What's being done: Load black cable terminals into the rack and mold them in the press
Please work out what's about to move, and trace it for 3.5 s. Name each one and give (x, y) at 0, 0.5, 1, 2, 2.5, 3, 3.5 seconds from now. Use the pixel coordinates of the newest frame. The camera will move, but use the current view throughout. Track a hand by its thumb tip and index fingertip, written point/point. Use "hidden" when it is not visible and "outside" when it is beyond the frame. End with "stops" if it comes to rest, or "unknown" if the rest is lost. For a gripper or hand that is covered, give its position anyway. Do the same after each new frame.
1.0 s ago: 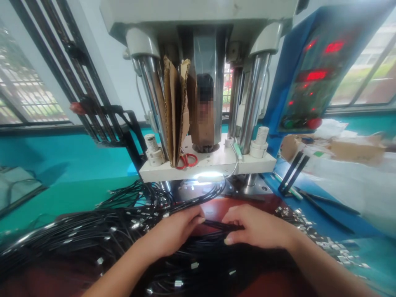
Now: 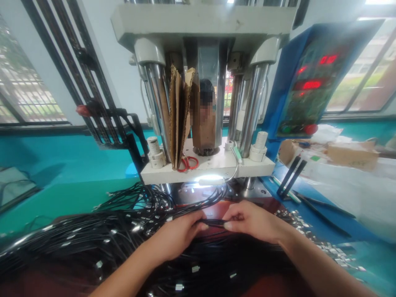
bunch of black cables with metal terminals: (214, 222) (213, 222) (213, 222) (223, 218) (234, 218) (252, 221) (306, 236)
left hand: (206, 226)/(208, 224) (204, 240)/(206, 223) (201, 234)/(207, 224) (203, 220)/(206, 218) (203, 226)/(207, 222) (211, 232)/(218, 227) (267, 260)/(277, 239)
right hand: (226, 228)/(225, 228) (226, 228)/(227, 230) (226, 227)/(226, 229) (263, 222)/(251, 216) (292, 216)/(277, 218) (323, 219)/(303, 217) (363, 231)/(328, 209)

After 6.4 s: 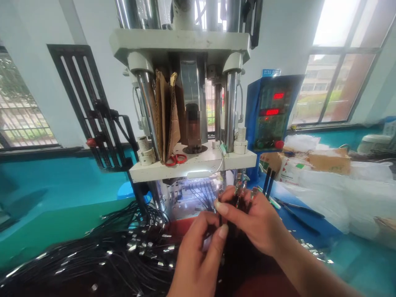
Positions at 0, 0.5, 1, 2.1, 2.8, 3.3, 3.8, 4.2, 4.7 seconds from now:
bunch of black cables with metal terminals: (228, 231) (220, 231) (241, 233) (235, 236) (233, 232) (230, 231) (231, 232) (231, 235) (239, 247)
left hand: (227, 231)/(226, 234) (231, 287)/(234, 267) (247, 254)/(245, 252) (237, 231)/(233, 232) (240, 234)/(232, 229) (237, 230)/(234, 228) (236, 229)/(236, 227) (231, 228)/(231, 227) (249, 259)/(252, 256)
right hand: (220, 206)/(222, 205) (214, 191)/(215, 194) (238, 198)/(236, 196) (236, 195)/(234, 194) (237, 200)/(234, 194) (234, 212)/(232, 193) (232, 216)/(232, 194) (238, 210)/(237, 189) (226, 205)/(224, 208)

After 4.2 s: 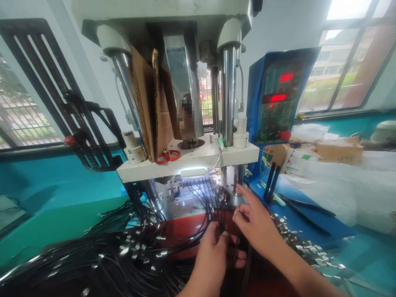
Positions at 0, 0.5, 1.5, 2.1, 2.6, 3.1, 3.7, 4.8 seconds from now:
bunch of black cables with metal terminals: (229, 239) (238, 255) (241, 262) (226, 247) (234, 256) (228, 256) (229, 261) (244, 268)
long metal terminal rack bar: hidden hidden hidden hidden hidden (230, 206) (235, 211) (258, 241)
left hand: (229, 231)/(229, 229) (248, 270)/(252, 265) (246, 252)/(245, 240) (241, 228)/(242, 228) (244, 238)/(245, 239) (238, 248)/(239, 244) (240, 256)/(241, 248) (265, 276)/(258, 282)
right hand: (237, 211)/(236, 188) (224, 206)/(221, 209) (230, 216)/(225, 205) (241, 209)/(234, 195) (233, 214)/(222, 206) (242, 201)/(233, 194) (251, 220)/(246, 218) (269, 247)/(259, 240)

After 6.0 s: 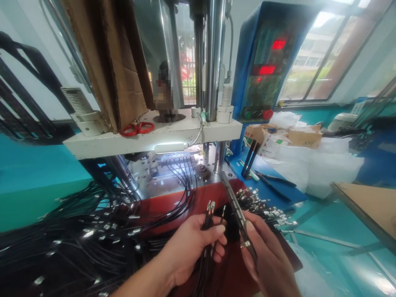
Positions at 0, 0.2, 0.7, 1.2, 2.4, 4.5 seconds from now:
bunch of black cables with metal terminals: (208, 235) (209, 232) (217, 235) (219, 237) (210, 231) (219, 232)
left hand: (225, 227)/(225, 225) (224, 222)/(223, 222) (237, 235)/(233, 238) (237, 236)/(235, 245) (224, 226)/(223, 222) (238, 233)/(235, 235)

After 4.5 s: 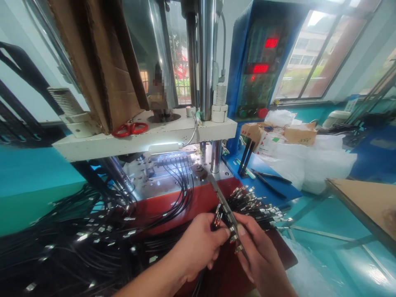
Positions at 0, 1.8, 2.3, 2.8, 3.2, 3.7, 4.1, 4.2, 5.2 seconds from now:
bunch of black cables with metal terminals: (215, 231) (205, 234) (198, 235) (204, 231) (204, 234) (197, 236) (194, 234) (193, 233) (196, 235)
long metal terminal rack bar: (228, 214) (235, 226) (233, 222) (229, 223) (227, 224) (230, 222) (230, 221) stops
left hand: (233, 232)/(231, 234) (224, 229)/(221, 228) (208, 215)/(212, 220) (224, 221)/(219, 226) (225, 222)/(218, 227) (216, 211)/(212, 216) (206, 207)/(206, 210) (205, 202)/(208, 209) (212, 207)/(208, 208)
right hand: (239, 223)/(233, 215) (246, 232)/(239, 223) (247, 229)/(239, 221) (243, 229)/(235, 223) (241, 232)/(232, 223) (246, 237)/(239, 224) (247, 233)/(238, 223) (247, 230)/(238, 224) (246, 231)/(235, 224)

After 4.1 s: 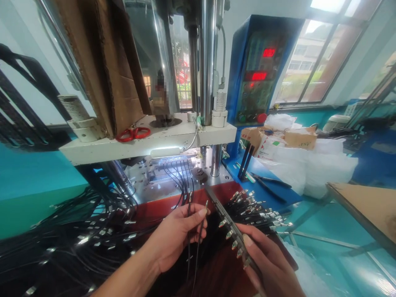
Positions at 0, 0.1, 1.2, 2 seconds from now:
bunch of black cables with metal terminals: (194, 238) (193, 237) (196, 239) (201, 242)

